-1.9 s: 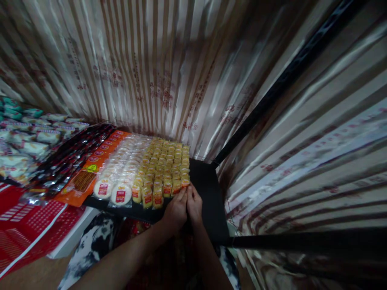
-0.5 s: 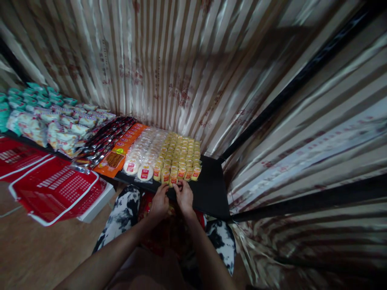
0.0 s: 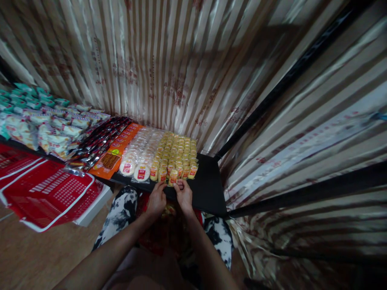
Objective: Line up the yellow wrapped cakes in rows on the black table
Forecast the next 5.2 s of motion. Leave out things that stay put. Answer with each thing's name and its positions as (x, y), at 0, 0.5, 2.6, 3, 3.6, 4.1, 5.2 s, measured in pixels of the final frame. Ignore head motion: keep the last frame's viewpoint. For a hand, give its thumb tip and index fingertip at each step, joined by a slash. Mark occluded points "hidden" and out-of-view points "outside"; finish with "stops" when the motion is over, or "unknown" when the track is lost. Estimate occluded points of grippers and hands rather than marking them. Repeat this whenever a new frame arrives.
yellow wrapped cake: hidden hidden hidden (167, 210) (183, 191) (183, 178) (179, 176)
left hand: (161, 193)/(168, 185) (159, 188)/(164, 178) unknown
right hand: (175, 183)/(177, 183) (174, 181)/(175, 180) (167, 221)/(166, 216) (170, 214)/(168, 203) (182, 199)/(182, 192) (183, 183)/(185, 178) (182, 189)/(182, 189)

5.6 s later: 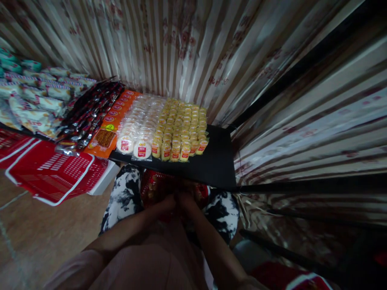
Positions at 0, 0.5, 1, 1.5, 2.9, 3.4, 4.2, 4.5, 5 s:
yellow wrapped cake: hidden hidden (179, 190) (188, 180) (195, 154) stops
right hand: (178, 198)/(175, 198) (176, 193)/(173, 189) (183, 193)/(181, 182) (197, 182)/(197, 174) (199, 155)/(201, 151) (198, 157)/(199, 156) unknown

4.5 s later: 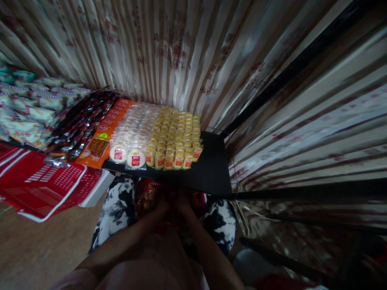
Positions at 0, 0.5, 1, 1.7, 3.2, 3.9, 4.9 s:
yellow wrapped cake: hidden (183, 190) (204, 165) (196, 160) stops
left hand: (174, 198)/(176, 196) (179, 198)/(180, 188) (195, 181)/(198, 169) (187, 178)/(193, 168) (165, 173)/(161, 159) (169, 180)/(172, 169) (179, 178)/(183, 167)
right hand: (175, 196)/(175, 194) (187, 196)/(186, 187) (205, 168)/(206, 161) (199, 164)/(199, 158) (195, 163)/(203, 155) (199, 164)/(203, 157) (198, 165)/(202, 158)

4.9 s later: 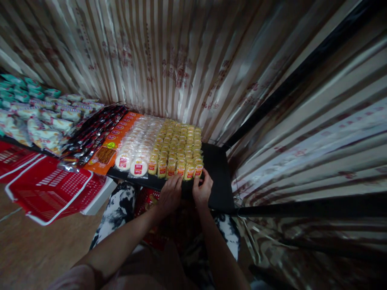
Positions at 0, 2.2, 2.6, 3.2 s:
left hand: (179, 189)/(183, 178) (167, 209)/(171, 206) (171, 207)/(173, 203) (196, 187)/(196, 182)
right hand: (198, 177)/(202, 169) (165, 206)/(160, 207) (173, 206)/(169, 204) (202, 193)/(193, 192)

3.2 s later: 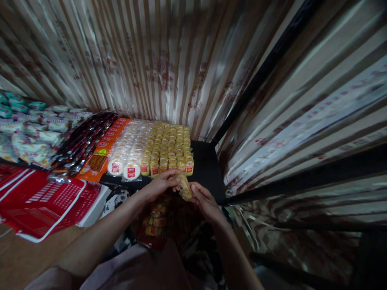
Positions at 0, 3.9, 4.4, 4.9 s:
yellow wrapped cake: (184, 187) (192, 138) stops
left hand: (184, 180)/(185, 177) (171, 213)/(175, 213) (171, 213)/(174, 215) unknown

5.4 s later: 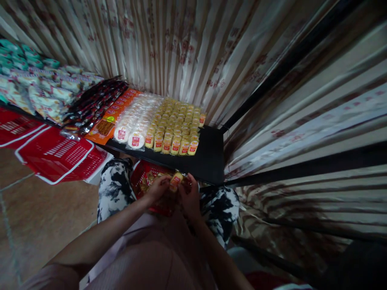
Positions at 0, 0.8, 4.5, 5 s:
yellow wrapped cake: (176, 182) (180, 190) (209, 121) (209, 121)
left hand: (170, 184)/(174, 180) (185, 190)/(186, 186) (180, 194)/(183, 193) unknown
right hand: (181, 184)/(188, 174) (185, 190)/(181, 187) (185, 192)/(182, 184) (186, 186)/(184, 181)

